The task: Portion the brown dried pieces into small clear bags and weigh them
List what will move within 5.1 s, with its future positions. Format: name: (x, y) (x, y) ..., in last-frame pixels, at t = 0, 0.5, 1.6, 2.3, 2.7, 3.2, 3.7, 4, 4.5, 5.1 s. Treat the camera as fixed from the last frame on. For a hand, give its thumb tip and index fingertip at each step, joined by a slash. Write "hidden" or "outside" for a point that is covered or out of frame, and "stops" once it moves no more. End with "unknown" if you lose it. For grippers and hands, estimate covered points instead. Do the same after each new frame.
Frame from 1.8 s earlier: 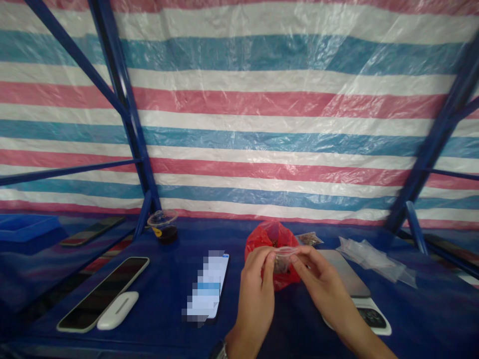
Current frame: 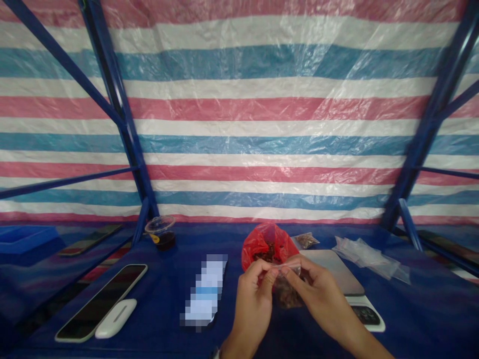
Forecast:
small clear zip bag of brown dried pieces: (287, 285) (337, 273) (340, 275) (339, 274) (319, 245) (286, 272) (286, 285) (293, 292) (289, 287) (285, 286)
left hand: (277, 263)/(281, 276) (263, 259)/(269, 257) (268, 260)/(279, 265) (272, 263)/(282, 271) (276, 266)/(287, 275) (291, 271)/(291, 282) (287, 270)/(282, 291) (286, 281)/(278, 299) (296, 291)/(285, 266) (288, 275)/(277, 254)
right hand: (281, 264)/(278, 273) (330, 247)/(329, 243) (379, 241)/(371, 236) (332, 248)/(327, 252) (327, 233)/(328, 242) (284, 275)/(295, 264) (285, 280)/(292, 277) (293, 274)/(303, 278) (293, 278)/(302, 282) (277, 291)/(274, 266)

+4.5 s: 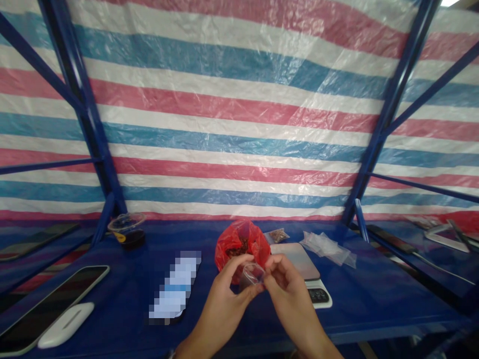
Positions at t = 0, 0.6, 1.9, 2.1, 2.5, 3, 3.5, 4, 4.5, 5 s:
small clear zip bag of brown dried pieces: (252, 276) (249, 276) (244, 241) (244, 240) (246, 238) (264, 238) (266, 238) (267, 244) (259, 236) (248, 240)
left hand: (261, 281)/(254, 259) (254, 267)/(247, 249) (223, 262)/(223, 249) (224, 262)/(224, 249) (223, 264)/(225, 249) (211, 281)/(215, 283) (215, 278)/(219, 282) (213, 275)/(217, 278) (256, 274)/(262, 260) (256, 280)/(263, 269)
right hand: (258, 268)/(266, 272) (242, 281)/(243, 260) (254, 239)/(245, 238) (254, 239)/(243, 235) (254, 239)/(246, 232) (266, 241)/(268, 232) (267, 242)/(269, 232) (268, 247)/(269, 238) (260, 240)/(258, 229) (252, 237)/(249, 235)

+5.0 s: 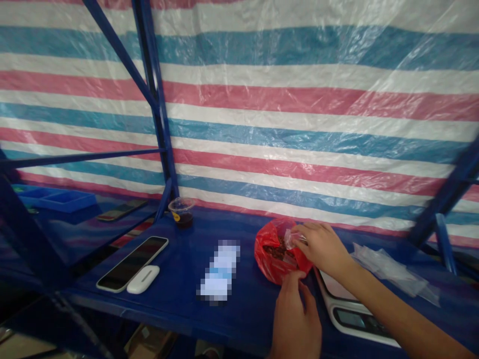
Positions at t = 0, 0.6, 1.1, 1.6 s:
small clear zip bag of brown dried pieces: (295, 239) (291, 234) (304, 251) (295, 266)
left hand: (302, 283)/(308, 274) (300, 281)/(309, 274) (292, 261)/(290, 250) (284, 254)/(288, 253)
right hand: (295, 237)/(290, 233) (291, 234)/(285, 228) (302, 247)/(300, 237) (307, 258)/(298, 255)

